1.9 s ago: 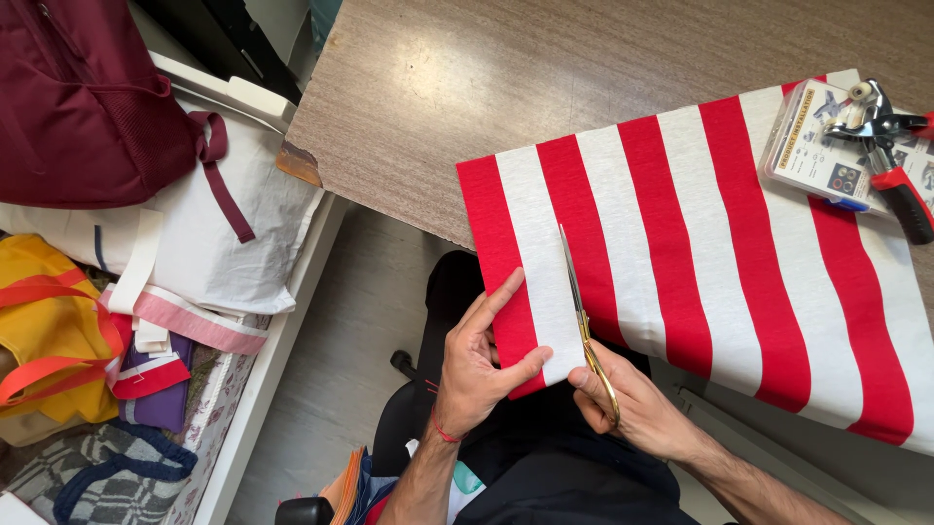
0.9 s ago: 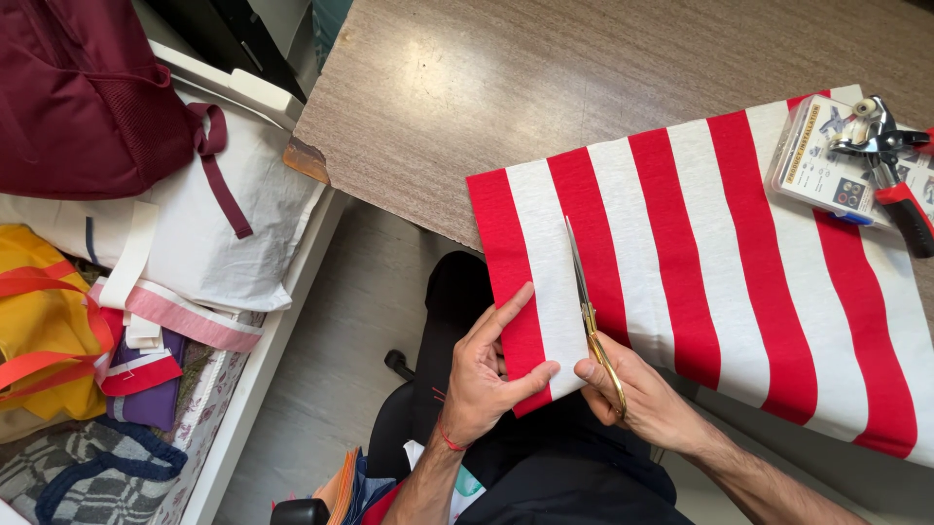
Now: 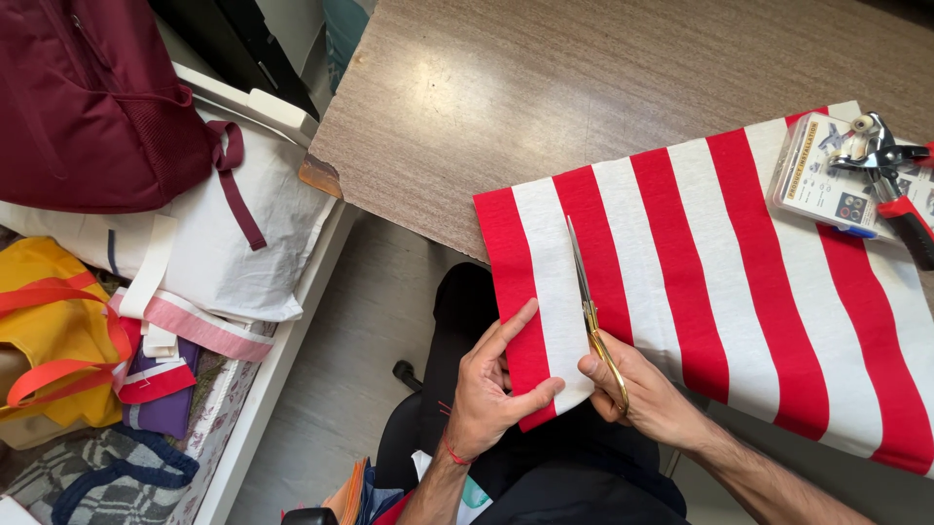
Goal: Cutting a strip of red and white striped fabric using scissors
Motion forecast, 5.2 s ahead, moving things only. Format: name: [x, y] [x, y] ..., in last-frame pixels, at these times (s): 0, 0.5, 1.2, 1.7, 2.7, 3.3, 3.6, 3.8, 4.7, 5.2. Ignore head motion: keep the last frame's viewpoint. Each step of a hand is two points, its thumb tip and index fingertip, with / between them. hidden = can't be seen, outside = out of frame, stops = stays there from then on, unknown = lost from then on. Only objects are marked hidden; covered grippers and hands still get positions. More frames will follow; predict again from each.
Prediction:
gold-handled scissors: [590, 315] [585, 314] [590, 319] [588, 321] [586, 310] [587, 306] [583, 300] [584, 300] [582, 297] [615, 305]
red and white fabric strip: [531, 292] [534, 271] [532, 291] [528, 289] [528, 291] [531, 294] [528, 297] [527, 297] [528, 304] [502, 317]
left hand: [563, 383]/[533, 303] [550, 326]/[510, 238] [560, 306]/[520, 235] [555, 305]/[515, 238] [556, 312]/[518, 245] [558, 317]/[521, 249] [557, 319]/[519, 252] [556, 319]/[518, 252] [557, 327]/[517, 256] [534, 344]/[486, 272]
right hand: [577, 358]/[581, 373] [581, 357]/[588, 372] [590, 363]/[600, 377] [585, 371]/[598, 380] [584, 357]/[581, 368] [590, 355]/[575, 364] [587, 348]/[569, 356] [584, 349]/[558, 350] [582, 342]/[559, 348] [577, 378]/[595, 345]

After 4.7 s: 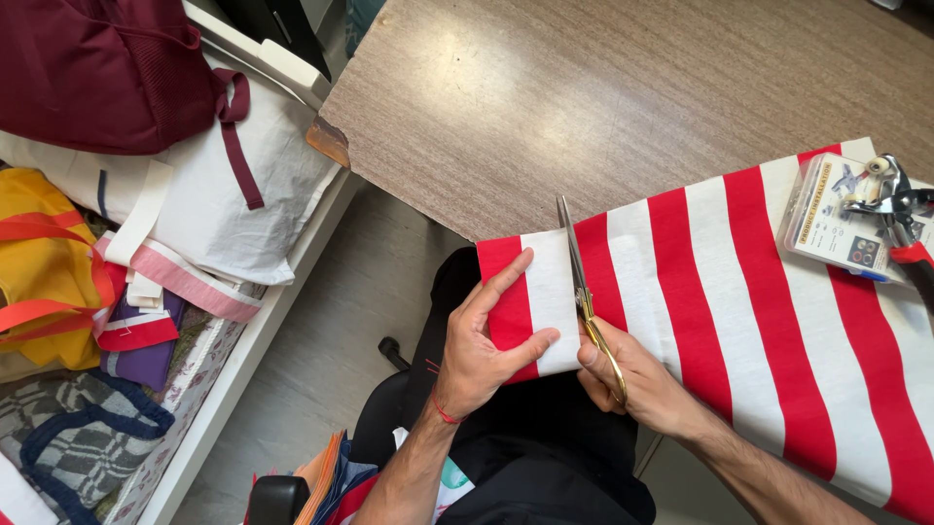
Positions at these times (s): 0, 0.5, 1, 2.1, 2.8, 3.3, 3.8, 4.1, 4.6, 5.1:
gold-handled scissors: [584, 303] [617, 316] [478, 388] [436, 344] [434, 341] [434, 370] [426, 364] [443, 343] [451, 338] [657, 471]
red and white fabric strip: [530, 305] [498, 324] outside outside outside outside outside outside outside outside
left hand: [556, 333]/[525, 255] [532, 347]/[492, 268] outside outside outside outside/[281, 497] outside outside outside [516, 374]/[505, 332]
right hand: [579, 350]/[553, 351] [570, 385]/[590, 353] [465, 492]/[478, 426] [379, 379]/[390, 331] [419, 413]/[435, 361] [425, 442]/[440, 391] [423, 438]/[440, 382] [433, 412]/[447, 369] [440, 405]/[456, 371] outside/[621, 513]

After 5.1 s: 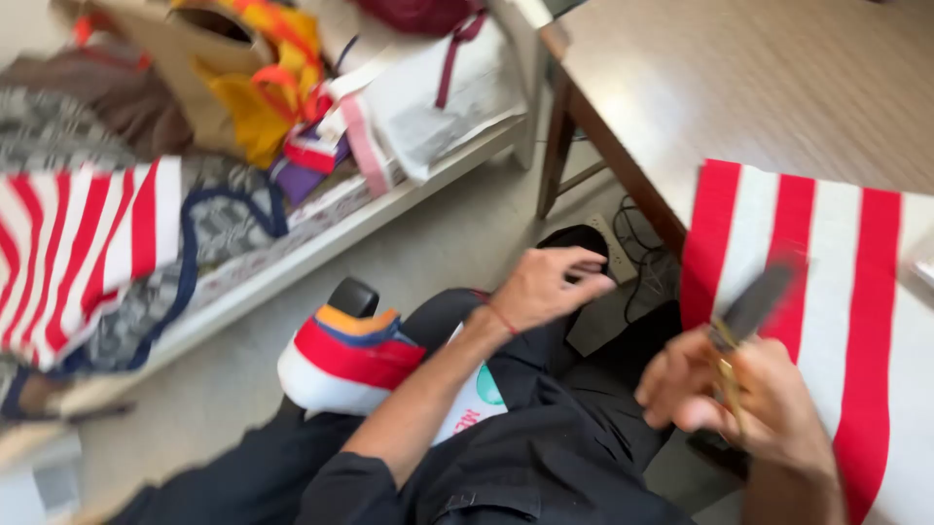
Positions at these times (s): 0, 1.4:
gold-handled scissors: [725, 338] [637, 516]
large red and white striped fabric: [832, 299] [803, 332]
left hand: [602, 286]/[602, 263] [612, 437]/[632, 426]
right hand: [676, 418]/[667, 385] outside

